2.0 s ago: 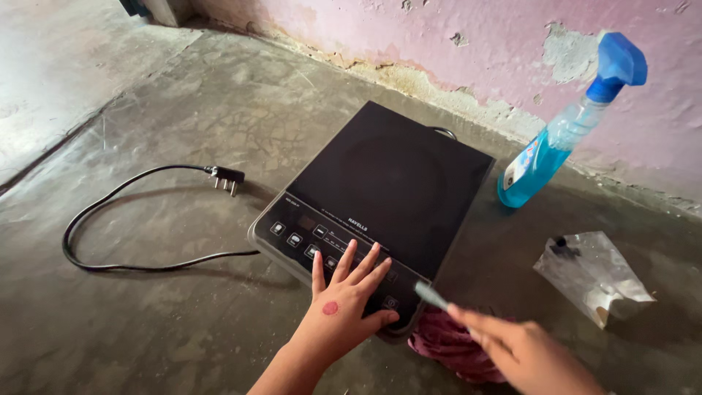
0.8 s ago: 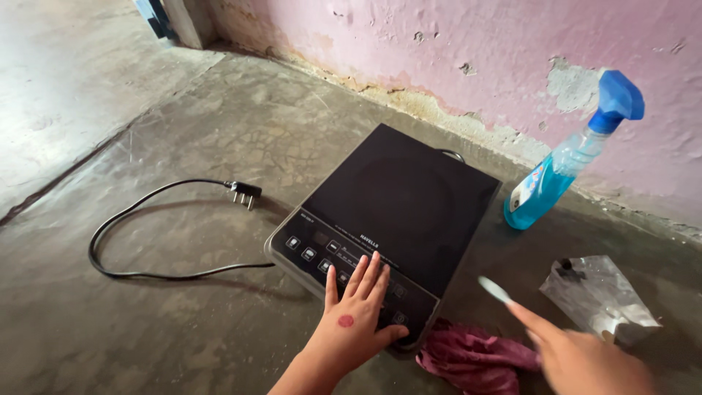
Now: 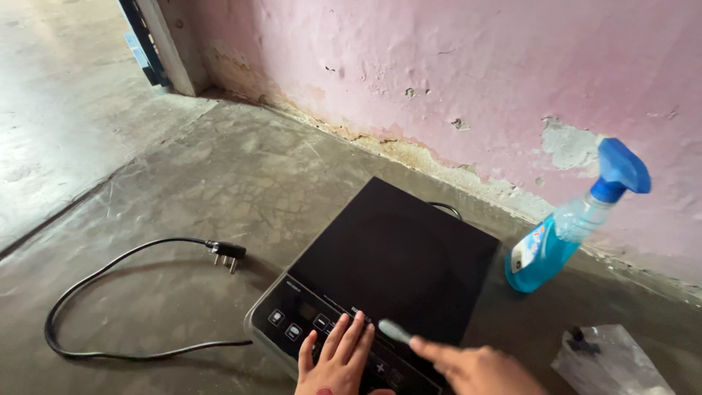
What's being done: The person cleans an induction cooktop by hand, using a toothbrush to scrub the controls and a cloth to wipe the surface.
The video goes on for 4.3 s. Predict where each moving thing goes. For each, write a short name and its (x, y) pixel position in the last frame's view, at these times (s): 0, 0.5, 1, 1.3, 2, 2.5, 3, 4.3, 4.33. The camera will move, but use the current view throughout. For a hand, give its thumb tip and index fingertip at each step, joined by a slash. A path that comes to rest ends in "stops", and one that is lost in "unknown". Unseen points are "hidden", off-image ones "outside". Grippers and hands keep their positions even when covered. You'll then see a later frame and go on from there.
light blue toothbrush: (422, 347) (433, 280) (371, 300) (357, 292) (335, 304) (332, 274) (313, 313) outside outside
left hand: (394, 394)/(367, 325) (364, 348)/(354, 301) (323, 309)/(310, 275) (310, 302)/(295, 270) (308, 304)/(271, 272) (300, 312)/(273, 287) (295, 328)/(268, 297) (549, 394)/(540, 384) (550, 383)/(541, 374)
right hand: (442, 367)/(418, 344) (435, 291)/(422, 272) (371, 306)/(345, 283) (357, 297)/(334, 280) (348, 307)/(313, 296) (333, 277)/(309, 272) (310, 319)/(294, 314) outside outside

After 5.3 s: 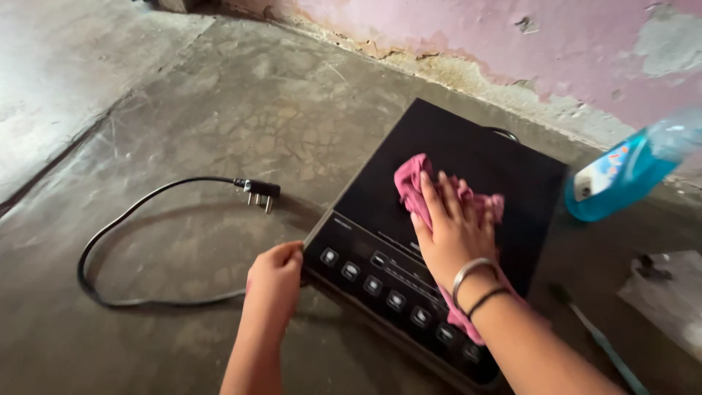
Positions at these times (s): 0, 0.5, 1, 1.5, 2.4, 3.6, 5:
pink cloth: (450, 225) (381, 221) (394, 259) (423, 309) (458, 232) (389, 321) (479, 317)
left hand: (296, 253)/(297, 244) (292, 258)/(306, 242) (295, 260)/(301, 243) (287, 256)/(297, 247) (293, 259)/(302, 245) (285, 259)/(296, 249) (462, 307)/(450, 268)
right hand: (413, 221)/(424, 180) (309, 228)/(301, 202) (348, 308)/(312, 279) (394, 377)/(379, 359) (414, 221)/(439, 189) (388, 370)/(353, 354) (460, 317)/(472, 315)

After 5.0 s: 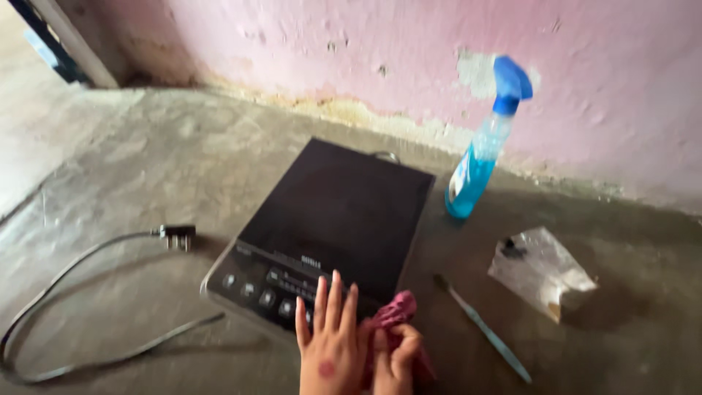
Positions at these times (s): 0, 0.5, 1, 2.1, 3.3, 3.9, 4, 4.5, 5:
black induction cooktop: (326, 241) (326, 241) (322, 241) (322, 247) (319, 274) stops
pink cloth: (395, 327) (417, 269) (413, 274) (417, 268) (436, 224) (401, 272) (435, 248) (444, 257) (357, 314)
left hand: (365, 319)/(351, 286) (366, 327)/(348, 290) (366, 325)/(356, 287) (365, 328)/(355, 297) (327, 341)/(323, 331) (317, 338)/(311, 330) (320, 341)/(311, 331) (333, 352)/(315, 319) (315, 344)/(290, 300)
right hand: (378, 330)/(389, 327) (401, 257)/(415, 240) (409, 252)/(416, 251) (418, 237)/(415, 239) (437, 219)/(448, 216) (420, 286)/(401, 269) (434, 239)/(427, 220) (461, 238)/(461, 226) (356, 282)/(360, 237)

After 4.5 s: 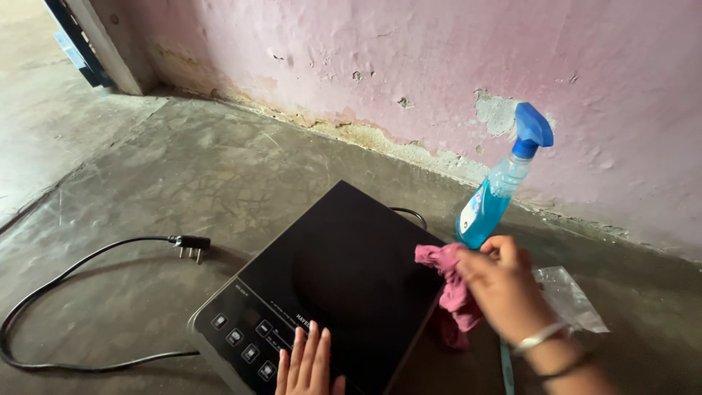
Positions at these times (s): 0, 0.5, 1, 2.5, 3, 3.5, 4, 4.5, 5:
pink cloth: (453, 285) (367, 336) (357, 348) (386, 225) (332, 223) (425, 250) (404, 282) (411, 267) (416, 254)
left hand: (338, 369)/(322, 335) (321, 360)/(301, 314) (289, 336)/(274, 314) unknown
right hand: (470, 268)/(471, 256) (368, 304)/(375, 261) (342, 351)/(313, 344) (350, 216)/(353, 209) (316, 224)/(325, 234) (395, 237)/(399, 218) (398, 302)/(386, 274) (431, 328)/(415, 313) (366, 250)/(372, 210)

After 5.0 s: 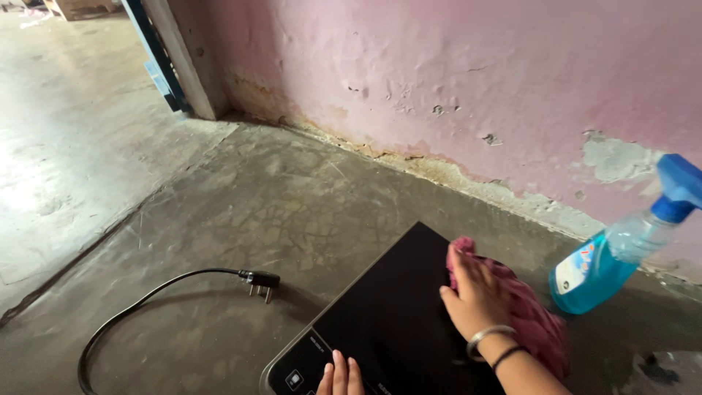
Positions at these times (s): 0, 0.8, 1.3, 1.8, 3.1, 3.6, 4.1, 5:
pink cloth: (508, 302) (498, 356) (617, 391) (502, 365) (417, 313) (468, 390) (430, 311) (502, 357)
left hand: (351, 361)/(346, 358) (348, 365)/(339, 341) (425, 389)/(398, 350) outside/(483, 380) (367, 368)/(349, 355) (359, 369)/(344, 360) (345, 370)/(335, 365) outside/(356, 365)
right hand: (446, 291)/(454, 246) outside/(433, 381) outside (579, 361)/(537, 344) (362, 293)/(364, 255) outside/(385, 379) (402, 327)/(376, 283) (484, 359)/(520, 321)

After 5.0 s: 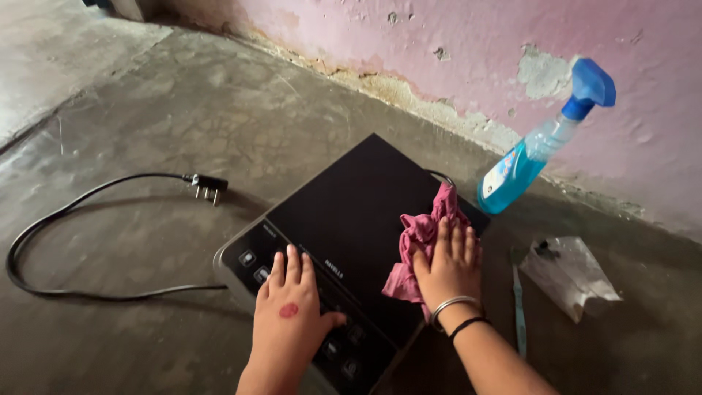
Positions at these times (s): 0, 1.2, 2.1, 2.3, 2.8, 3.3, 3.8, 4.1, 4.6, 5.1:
pink cloth: (430, 250) (384, 202) (355, 312) (361, 329) (412, 305) (415, 245) (332, 224) (355, 194) (433, 209) (441, 235)
left hand: (341, 320)/(303, 249) (284, 246)/(282, 229) (217, 252)/(222, 242) (224, 256)/(226, 247) (253, 261)/(234, 245) (253, 255)/(232, 238) (266, 256)/(237, 238) (284, 256)/(243, 235) (290, 255)/(246, 235) (292, 255)/(249, 234)
right hand: (414, 250)/(446, 218) (368, 191)/(378, 163) (299, 379)/(265, 349) outside/(293, 390) (432, 331)/(403, 295) (384, 263)/(379, 230) (293, 244)/(285, 209) (323, 192)/(331, 156) (409, 188)/(425, 158) (420, 255)/(443, 221)

